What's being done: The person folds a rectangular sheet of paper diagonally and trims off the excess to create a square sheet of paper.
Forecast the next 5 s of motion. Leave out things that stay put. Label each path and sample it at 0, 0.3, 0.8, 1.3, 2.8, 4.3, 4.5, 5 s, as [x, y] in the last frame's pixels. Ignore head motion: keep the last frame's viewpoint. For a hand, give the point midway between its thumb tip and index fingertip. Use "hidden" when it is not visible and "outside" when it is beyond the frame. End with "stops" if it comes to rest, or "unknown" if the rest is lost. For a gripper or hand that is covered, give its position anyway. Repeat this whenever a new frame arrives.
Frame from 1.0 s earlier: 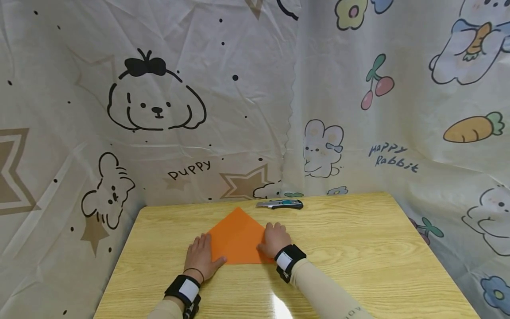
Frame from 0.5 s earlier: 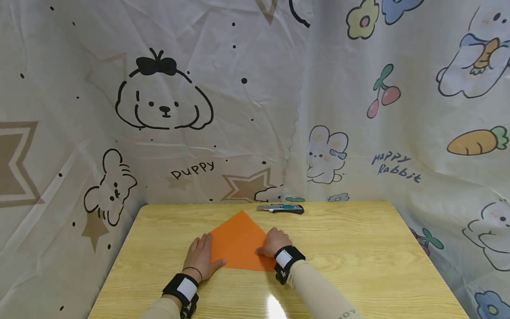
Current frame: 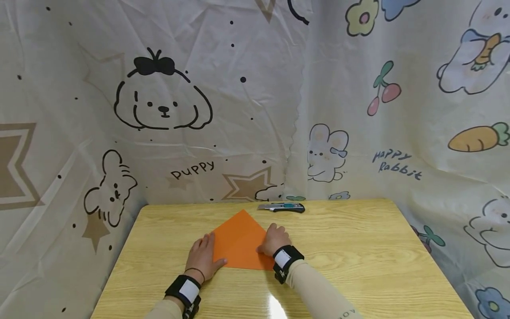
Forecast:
orange sheet of paper: [240, 242] [240, 242] [247, 246] [246, 240] [256, 244] [258, 247] [259, 244] [254, 226]
left hand: [217, 242] [217, 243] [223, 243] [208, 235] [220, 233] [229, 224] stops
right hand: [258, 238] [257, 237] [257, 230] [260, 224] [262, 228] [264, 222] [263, 220] [263, 210]

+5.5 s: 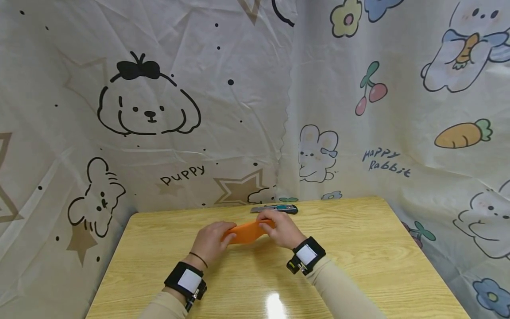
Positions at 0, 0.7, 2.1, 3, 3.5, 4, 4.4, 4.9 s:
right hand: [252, 221] [245, 229] [246, 234] [249, 234] [250, 233] [251, 232] [254, 232] [257, 232]

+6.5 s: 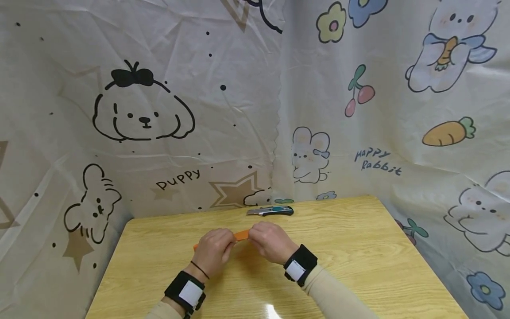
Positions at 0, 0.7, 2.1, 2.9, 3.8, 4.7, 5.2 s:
left hand: [231, 239] [226, 239] [214, 242] [208, 242] [214, 239] [239, 237] [240, 238]

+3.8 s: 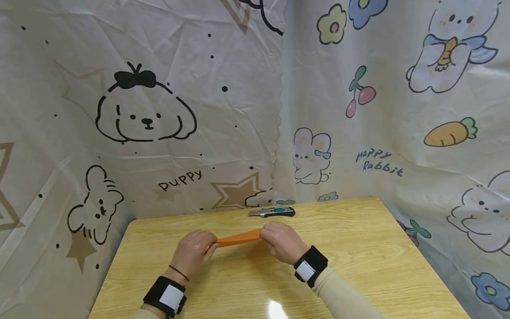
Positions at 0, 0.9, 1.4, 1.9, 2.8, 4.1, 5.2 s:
orange sheet of paper: [240, 238] [249, 237] [250, 236] [250, 234] [246, 234] [243, 243] [241, 242]
left hand: [216, 240] [241, 237] [242, 239] [232, 240] [234, 242] [223, 245] [207, 238]

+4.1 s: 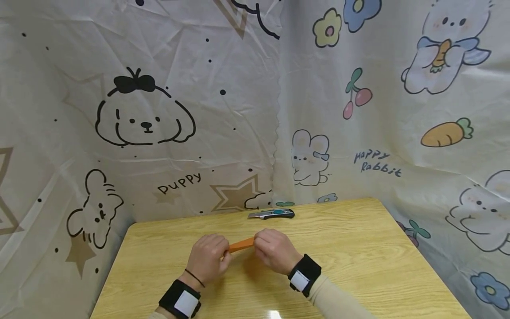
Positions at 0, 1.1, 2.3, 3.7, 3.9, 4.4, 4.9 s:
orange sheet of paper: [242, 245] [240, 244] [242, 231] [258, 259] [259, 259] stops
left hand: [223, 247] [206, 241] [219, 220] [240, 254] [242, 260] [251, 268] [250, 270]
right hand: [250, 243] [261, 240] [261, 233] [260, 249] [261, 252] [261, 253] [267, 232]

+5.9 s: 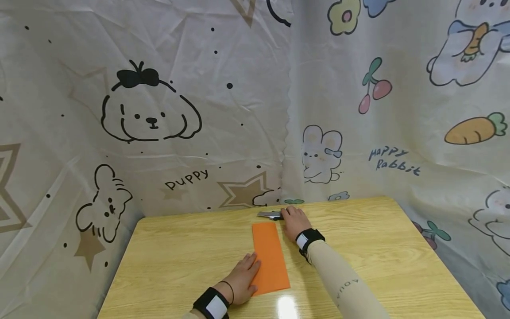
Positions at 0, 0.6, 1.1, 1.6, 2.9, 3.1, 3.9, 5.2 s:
orange sheet of paper: [269, 256] [269, 256] [269, 256] [268, 256] [248, 245] stops
black and teal utility knife: [278, 215] [283, 222] [285, 224] [283, 232] [281, 261] [282, 264] [279, 272] [281, 272]
right hand: [276, 216] [282, 220] [283, 225] [277, 234] [275, 259] [278, 262] [275, 270] [277, 270]

